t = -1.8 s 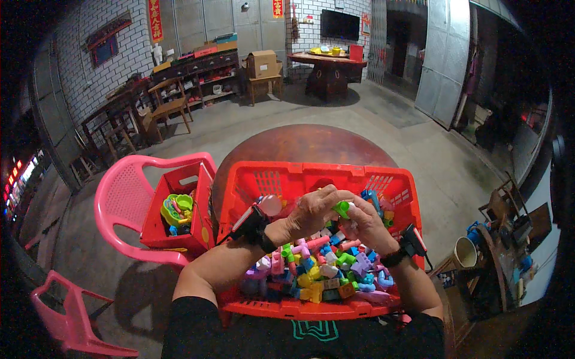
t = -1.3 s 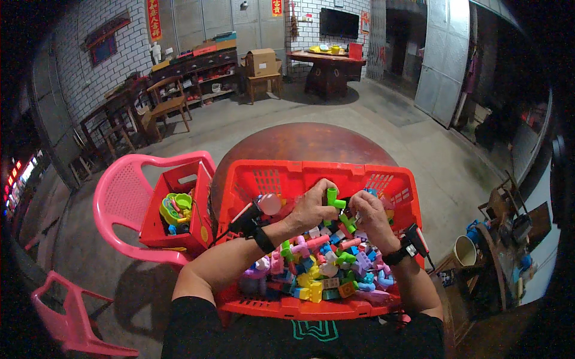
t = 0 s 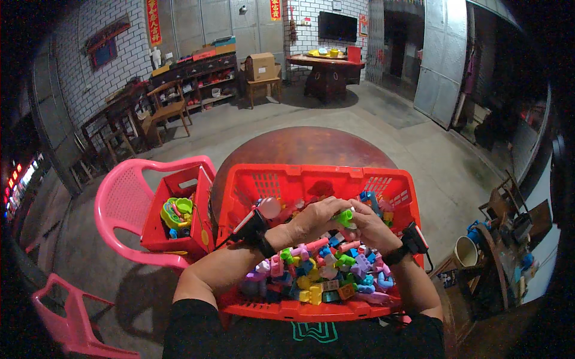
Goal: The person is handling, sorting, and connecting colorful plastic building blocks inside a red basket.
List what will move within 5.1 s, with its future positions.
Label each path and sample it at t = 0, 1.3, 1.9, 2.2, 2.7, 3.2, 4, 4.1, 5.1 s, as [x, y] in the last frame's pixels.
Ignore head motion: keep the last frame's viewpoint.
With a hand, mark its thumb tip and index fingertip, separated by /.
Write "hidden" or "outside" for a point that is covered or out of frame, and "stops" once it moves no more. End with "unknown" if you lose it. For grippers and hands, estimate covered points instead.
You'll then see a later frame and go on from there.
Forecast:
green plastic pipe connector: [344, 217] [335, 197] [340, 206] [335, 200] [338, 203] [330, 193] [341, 206] [342, 203] [352, 224]
crumpled white wipe: [352, 211] [346, 207] [353, 208] [351, 206] [353, 204] [348, 203] [353, 202] [355, 201] [346, 222]
left hand: [344, 223]/[351, 208] [337, 201]/[337, 197] [341, 211]/[337, 206] [340, 205]/[342, 200] [342, 209]/[341, 204] [337, 200]/[335, 198] [340, 217]/[336, 208] [341, 215]/[337, 207] [341, 225]/[345, 217]
right hand: [348, 212]/[343, 210] [349, 210]/[347, 205] [345, 213]/[349, 203] [345, 212]/[350, 203] [344, 213]/[345, 206] [348, 208]/[350, 201] [349, 207]/[352, 201] [350, 207]/[353, 200] [344, 222]/[342, 217]

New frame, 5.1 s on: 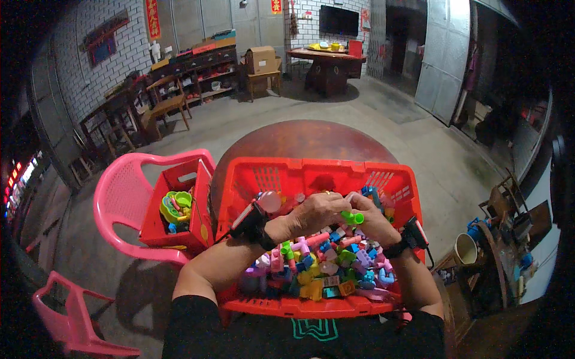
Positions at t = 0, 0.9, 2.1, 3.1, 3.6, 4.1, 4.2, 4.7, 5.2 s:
green plastic pipe connector: [353, 217] [180, 168] hidden hidden hidden hidden hidden hidden hidden
crumpled white wipe: [348, 215] [355, 194] [358, 185] [344, 198] [336, 212] [344, 199] [345, 200] [351, 198] [349, 198]
left hand: [342, 219]/[347, 210] [180, 170]/[173, 168] [329, 213]/[328, 205] [334, 207]/[333, 187] [329, 222]/[335, 196] [337, 216]/[341, 193] [339, 213]/[343, 193] [335, 194]/[339, 191] [341, 210]/[342, 191]
right hand: [345, 216]/[343, 210] [356, 200]/[360, 194] [360, 191]/[361, 182] [346, 204]/[345, 195] [339, 218]/[335, 207] [343, 206]/[342, 202] [343, 207]/[341, 203] [350, 205]/[350, 198] [347, 204]/[345, 201]

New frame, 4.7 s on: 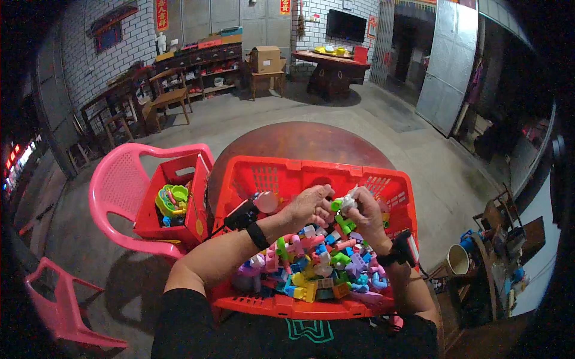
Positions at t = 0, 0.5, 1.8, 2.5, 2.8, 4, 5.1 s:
green plastic pipe connector: [338, 205] [336, 203] [330, 207] [324, 213] [325, 213] [332, 200] [335, 204]
crumpled white wipe: [349, 202] [347, 201] [343, 205] [335, 215] [337, 212] [339, 203] [343, 209]
left hand: [333, 196]/[336, 194] [338, 213]/[340, 194] [330, 202]/[335, 191] [330, 217]/[327, 208] [332, 223]/[331, 213] [334, 205]/[333, 197] [333, 208]/[339, 194]
right hand: [347, 208]/[348, 202] [345, 208]/[342, 204] [342, 209]/[337, 201] [336, 218]/[337, 210] [336, 219]/[337, 210] [340, 209]/[342, 206] [341, 207]/[336, 206]

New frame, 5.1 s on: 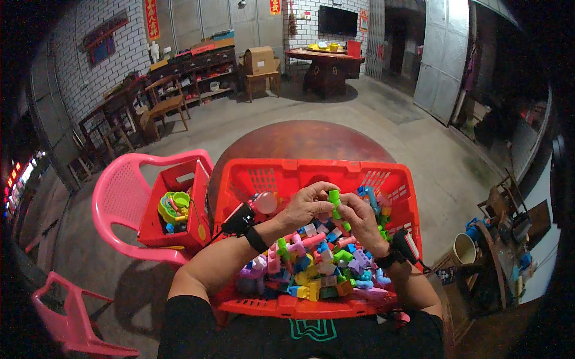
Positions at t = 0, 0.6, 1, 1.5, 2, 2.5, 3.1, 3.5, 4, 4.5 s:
green plastic pipe connector: [334, 201] [330, 198] [328, 207] [327, 212] [336, 211] [333, 219] [334, 209] [344, 209] [335, 199] [322, 190]
left hand: [332, 206]/[338, 191] [331, 206]/[334, 196] [329, 221]/[332, 199] [329, 220]/[332, 196] [331, 212]/[334, 204] [328, 218]/[341, 210] [333, 214]/[331, 204] [333, 214]/[336, 205] [335, 211]/[340, 194] [333, 198]/[329, 184]
right hand: [340, 204]/[335, 203] [336, 212]/[336, 205] [335, 211]/[337, 205] [333, 215]/[335, 208] [346, 200]/[345, 201] [339, 205]/[336, 207] [343, 202]/[346, 201] [348, 198]/[343, 201] [342, 204]/[340, 202] [335, 214]/[334, 200]

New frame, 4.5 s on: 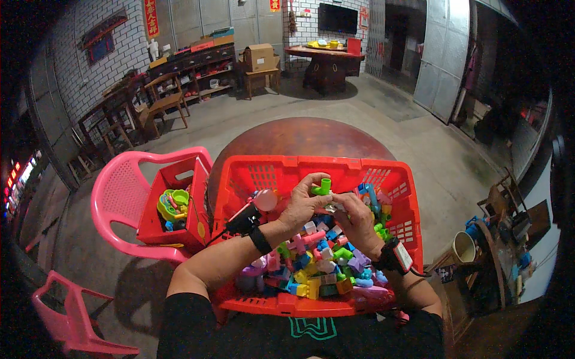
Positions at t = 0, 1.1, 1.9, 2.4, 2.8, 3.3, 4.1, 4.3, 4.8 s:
green plastic pipe connector: [322, 188] [327, 205] [336, 200] [326, 201] [327, 194] [208, 143] hidden hidden hidden
crumpled white wipe: [334, 206] [338, 200] [337, 191] [328, 209] [338, 202] [333, 203] [330, 205] [329, 206] [334, 204]
left hand: [333, 195]/[329, 182] [330, 194]/[331, 196] [331, 196]/[331, 197] [327, 189]/[327, 194] [322, 183]/[319, 183] [200, 145]/[199, 140] [173, 194]/[166, 189] [209, 164]/[206, 153] [329, 269]/[342, 262]
right hand: [335, 212]/[334, 197] [333, 215]/[337, 198] [343, 200]/[343, 195] [337, 216]/[335, 204] [341, 207]/[346, 197] [338, 207]/[342, 201] [333, 210]/[336, 202] [331, 210]/[334, 201] [338, 209]/[341, 200]

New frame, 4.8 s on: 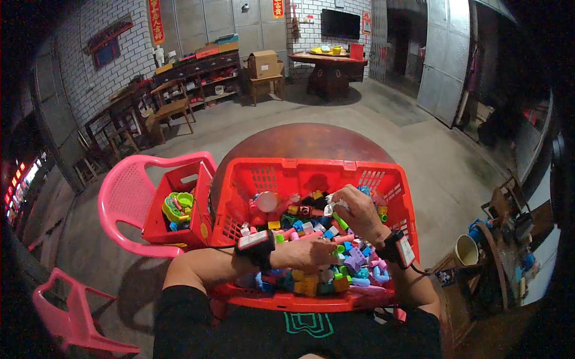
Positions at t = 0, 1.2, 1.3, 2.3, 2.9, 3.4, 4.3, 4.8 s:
left hand: [327, 268]/[339, 262] [329, 211]/[336, 202] [328, 213]/[336, 204] [332, 208]/[328, 205] [333, 220]/[326, 205] [329, 219]/[321, 206] [330, 222]/[331, 201] [330, 224]/[333, 201]

